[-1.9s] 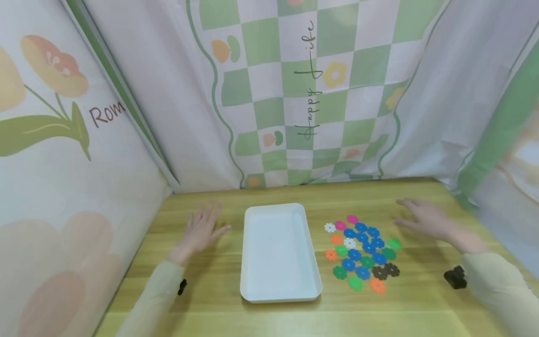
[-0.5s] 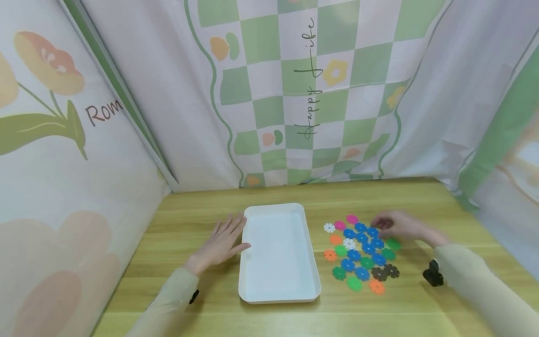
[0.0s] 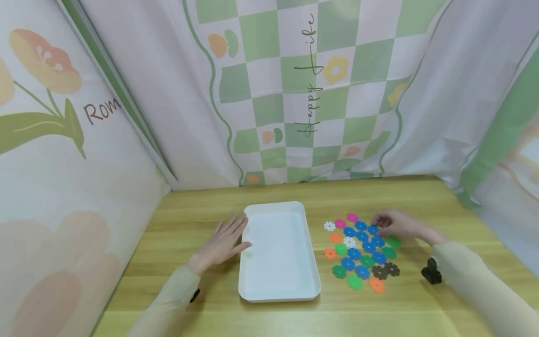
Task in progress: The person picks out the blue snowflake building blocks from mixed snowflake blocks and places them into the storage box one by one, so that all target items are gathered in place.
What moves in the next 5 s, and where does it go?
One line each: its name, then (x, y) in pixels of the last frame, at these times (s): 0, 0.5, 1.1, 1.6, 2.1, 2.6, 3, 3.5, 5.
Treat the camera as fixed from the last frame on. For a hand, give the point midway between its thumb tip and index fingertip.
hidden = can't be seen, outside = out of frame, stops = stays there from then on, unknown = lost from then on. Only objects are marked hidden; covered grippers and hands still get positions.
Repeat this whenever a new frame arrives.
blue snowflake block: (373, 229) (375, 229) (375, 227) (355, 225) (324, 230) (290, 251) (273, 270) (264, 276) (265, 280)
right hand: (385, 232) (386, 232) (387, 225) (368, 223) (339, 229) (305, 246) (287, 264) (279, 271) (334, 225)

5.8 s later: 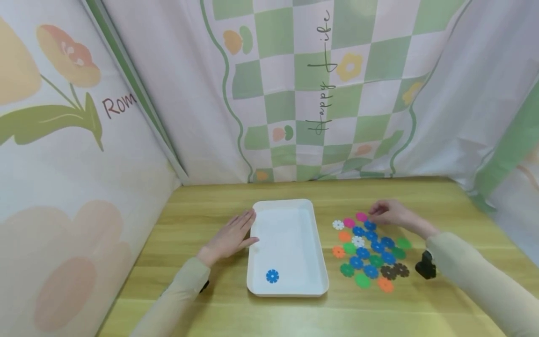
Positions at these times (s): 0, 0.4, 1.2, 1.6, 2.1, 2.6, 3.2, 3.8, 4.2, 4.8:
blue snowflake block: (370, 226) (370, 224) (371, 224) (371, 223) (359, 217) (328, 222) (296, 234) (277, 253) (273, 259) (272, 262)
right hand: (380, 217) (383, 225) (382, 226) (383, 223) (372, 215) (343, 221) (311, 231) (291, 248) (287, 253) (286, 256)

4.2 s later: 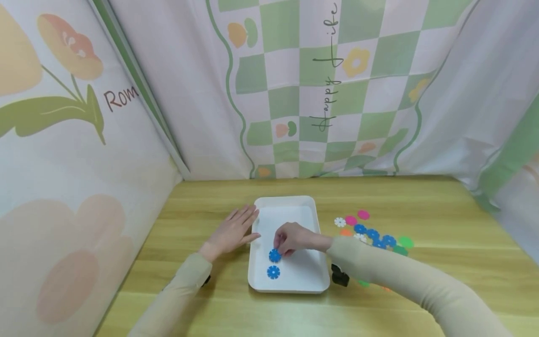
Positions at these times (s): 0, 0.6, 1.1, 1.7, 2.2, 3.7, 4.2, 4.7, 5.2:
blue snowflake block: (389, 241) (389, 241) (389, 241) (389, 241) (389, 241) (389, 240) (389, 239) (388, 238) (361, 227)
right hand: (289, 250) (287, 253) (287, 254) (304, 238) (343, 220) (403, 241) (403, 242) (402, 235) (375, 224)

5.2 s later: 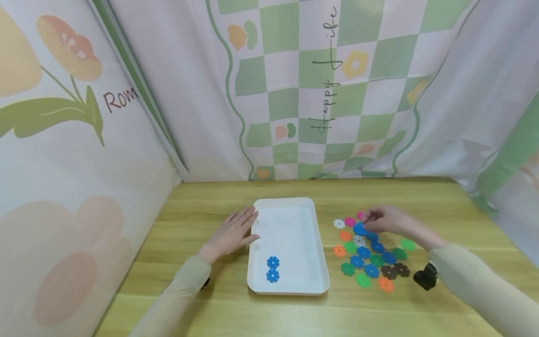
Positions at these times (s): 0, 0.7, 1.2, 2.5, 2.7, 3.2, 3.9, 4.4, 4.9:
blue snowflake block: (360, 228) (312, 225) (291, 234) (273, 251) stops
right hand: (374, 226) (327, 222) (305, 231) (286, 245) (287, 244) (311, 233) (370, 224) (385, 232) (384, 236)

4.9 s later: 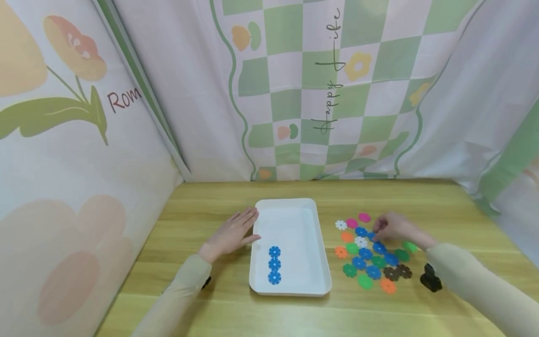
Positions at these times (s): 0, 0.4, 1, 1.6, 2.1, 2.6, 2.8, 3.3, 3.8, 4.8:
blue snowflake block: (373, 237) (373, 236) (369, 234) (353, 222) (316, 220) (290, 227) (283, 231) (276, 239) stops
right hand: (386, 237) (386, 237) (384, 231) (366, 220) (329, 216) (304, 223) (297, 226) (289, 232) (287, 234) (322, 219)

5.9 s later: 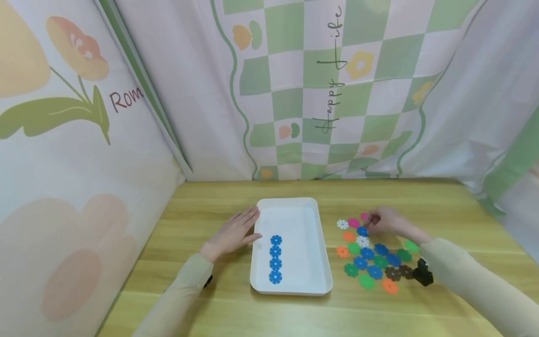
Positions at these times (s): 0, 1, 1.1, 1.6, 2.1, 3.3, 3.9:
blue snowflake block: (362, 231) (363, 230) (362, 230) (362, 226) (336, 213) (278, 225) (276, 228)
right hand: (378, 230) (375, 232) (376, 232) (376, 224) (350, 212) (292, 222) (290, 224)

